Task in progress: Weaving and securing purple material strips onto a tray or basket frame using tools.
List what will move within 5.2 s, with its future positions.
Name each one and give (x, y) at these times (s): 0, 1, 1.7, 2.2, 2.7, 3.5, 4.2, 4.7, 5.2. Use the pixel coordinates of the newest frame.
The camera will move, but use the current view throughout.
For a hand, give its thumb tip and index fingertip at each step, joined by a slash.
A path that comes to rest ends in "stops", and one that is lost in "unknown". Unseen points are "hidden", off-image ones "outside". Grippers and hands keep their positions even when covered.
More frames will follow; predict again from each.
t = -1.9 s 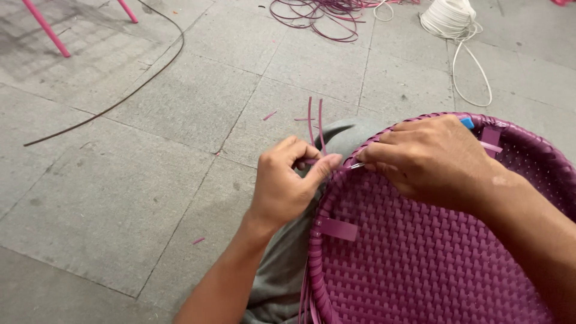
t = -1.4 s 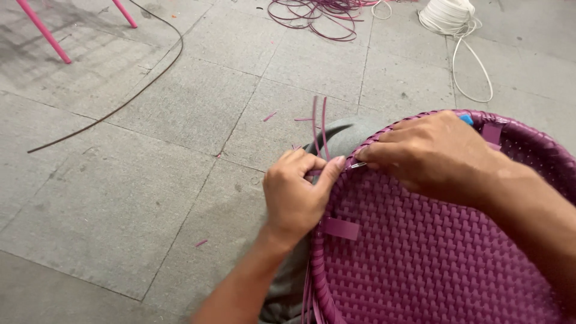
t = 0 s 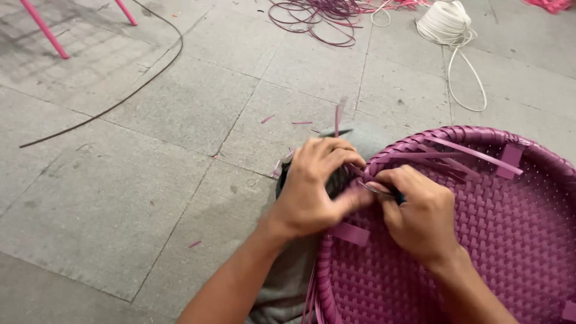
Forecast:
round purple woven tray: (459, 250) (448, 237) (483, 252) (483, 239) (491, 234) (487, 238) (483, 238) stops
blue-handled metal weaving tool: (396, 195) (494, 89) (444, 205) (447, 182) (433, 174) (427, 171) (416, 186) (414, 183) (461, 186)
left hand: (367, 192)/(358, 169) (364, 197)/(366, 165) (399, 175)/(383, 142) (368, 131)/(375, 139) (375, 150)/(376, 159) (366, 156)/(356, 160) (379, 166)/(367, 167) (383, 183)/(370, 152) (374, 174)/(363, 157)
right hand: (371, 184)/(380, 176) (443, 88)/(443, 102) (431, 186)/(434, 184) (408, 166)/(402, 157) (392, 170)/(395, 162) (391, 170)/(391, 161) (388, 193)/(388, 163) (386, 165)/(394, 165) (426, 175)/(448, 172)

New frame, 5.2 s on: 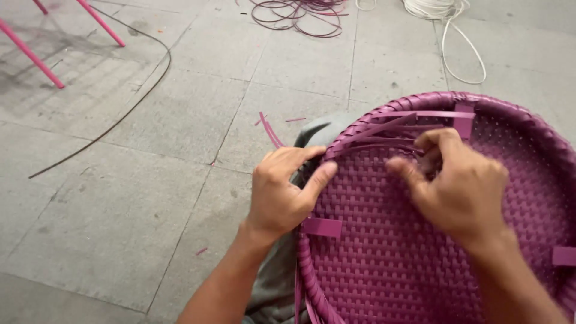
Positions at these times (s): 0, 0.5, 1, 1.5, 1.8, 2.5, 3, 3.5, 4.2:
round purple woven tray: (441, 221) (426, 219) (391, 225) (389, 224) (390, 226) (397, 237) (402, 242) (415, 241) (416, 234)
blue-handled metal weaving tool: (430, 167) (407, 194) (405, 153) (362, 115) (359, 119) (359, 138) (384, 130) (381, 146) (382, 197)
left hand: (332, 165)/(321, 149) (288, 151)/(291, 137) (310, 190)/(292, 164) (306, 178)/(294, 163) (309, 181)/(298, 164) (287, 177)/(285, 186) (299, 182)/(295, 185) (308, 179)/(304, 180) (308, 172)/(305, 170)
right hand: (393, 159)/(418, 153) (376, 190)/(398, 174) (372, 160)/(337, 152) (352, 152)/(346, 141) (333, 143)/(325, 155) (324, 170)/(316, 165) (355, 173)/(325, 154) (341, 181)/(331, 154) (348, 191)/(336, 166)

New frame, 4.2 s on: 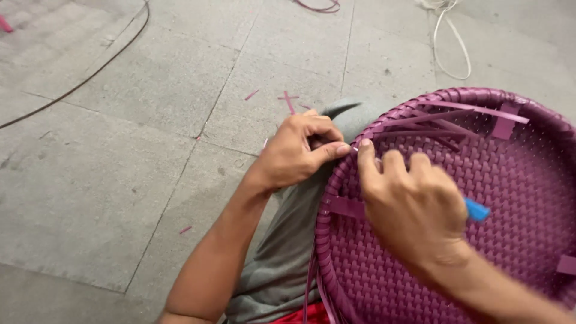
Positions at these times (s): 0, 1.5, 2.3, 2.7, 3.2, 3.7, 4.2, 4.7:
round purple woven tray: (459, 218) (460, 221) (477, 228) stops
blue-handled metal weaving tool: (419, 182) (489, 96) (434, 183) (422, 160) (415, 158) (417, 159) (417, 180) (412, 178)
left hand: (348, 150)/(342, 148) (362, 175)/(360, 147) (367, 154)/(362, 144) (365, 148)/(362, 137) (350, 147)/(342, 155) (359, 151)/(346, 159) (375, 157)/(364, 153) (372, 159)/(369, 142)
right hand: (384, 173)/(372, 147) (449, 103)/(447, 117) (402, 171)/(389, 148) (383, 157)/(383, 148) (373, 157)/(377, 151) (375, 159)/(379, 150) (382, 184)/(382, 147) (377, 162)/(386, 151)

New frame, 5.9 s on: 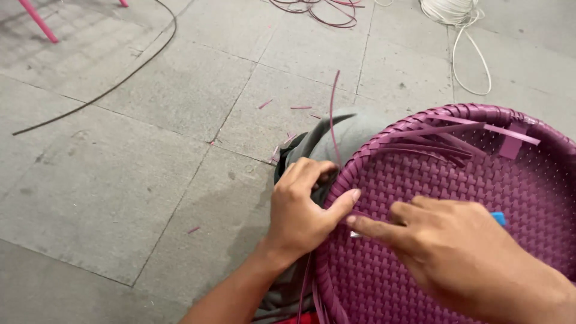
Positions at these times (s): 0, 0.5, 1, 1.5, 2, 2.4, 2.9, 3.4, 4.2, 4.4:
round purple woven tray: (459, 234) (431, 241) (423, 235) (447, 253) (472, 249) (472, 247) (474, 248) stops
blue-handled metal weaving tool: (428, 227) (431, 135) (409, 124) (406, 149) (415, 152) (413, 155) (413, 212) (413, 211) (398, 203) (403, 201)
left hand: (354, 194)/(333, 169) (351, 179)/(336, 164) (346, 177)/(334, 164) (321, 147)/(333, 153) (334, 179)/(328, 197) (350, 179)/(345, 191) (350, 182)/(340, 184) (353, 183)/(345, 183) (369, 178)/(367, 175) (372, 181)/(365, 180)
right hand: (391, 232)/(356, 211) (391, 168)/(378, 152) (368, 150)/(365, 151) (362, 170)/(356, 170) (384, 177)/(393, 150) (399, 172)/(393, 155) (386, 205)/(375, 177) (408, 208)/(381, 188) (372, 204)/(376, 193) (377, 190)/(372, 189)

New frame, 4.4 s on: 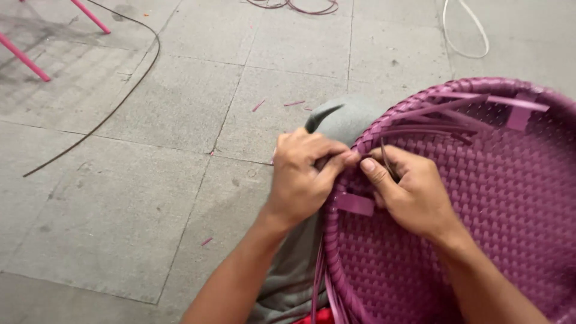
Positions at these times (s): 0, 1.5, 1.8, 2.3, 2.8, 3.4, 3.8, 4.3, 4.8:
blue-handled metal weaving tool: (392, 171) (417, 164) (431, 171) (421, 156) (393, 161) (391, 160) (389, 166) (391, 178) (396, 167)
left hand: (353, 156)/(347, 156) (356, 140)/(346, 142) (355, 139)/(346, 145) (351, 141)/(346, 148) (343, 148)/(347, 142) (334, 154)/(321, 166) (341, 156)/(329, 163) (355, 153)/(345, 150) (361, 160)/(350, 146)
right hand: (362, 164)/(359, 164) (395, 161)/(389, 151) (392, 161)/(389, 150) (382, 159)/(378, 153) (363, 165)/(360, 159) (358, 163)/(363, 160) (363, 173)/(360, 160) (364, 181)/(369, 149) (372, 157)/(384, 161)

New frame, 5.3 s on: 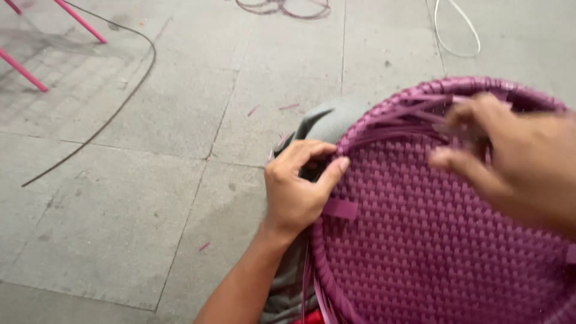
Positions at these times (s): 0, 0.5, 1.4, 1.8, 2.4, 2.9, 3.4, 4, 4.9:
round purple woven tray: (450, 216) (452, 205) (419, 87) (373, 171) (381, 198) (398, 198) (385, 193) (374, 182) (376, 175)
blue-handled metal weaving tool: (481, 148) (413, 198) (388, 265) (460, 229) (453, 188) (547, 154) (451, 177) (446, 158) (414, 172)
left hand: (342, 158)/(331, 146) (342, 164)/(334, 136) (385, 156)/(339, 108) (343, 141)/(325, 113) (340, 204)/(342, 183) (361, 209)/(369, 192) (364, 209)/(372, 191) (379, 145)/(373, 171) (377, 142)/(367, 157)
right hand: (437, 160)/(457, 141) (381, 201)/(389, 179) (353, 272)/(386, 199) (419, 240)/(414, 194) (431, 208)/(416, 190) (514, 179)/(491, 164) (387, 209)/(418, 183) (394, 184)/(414, 169) (393, 189)/(413, 178)

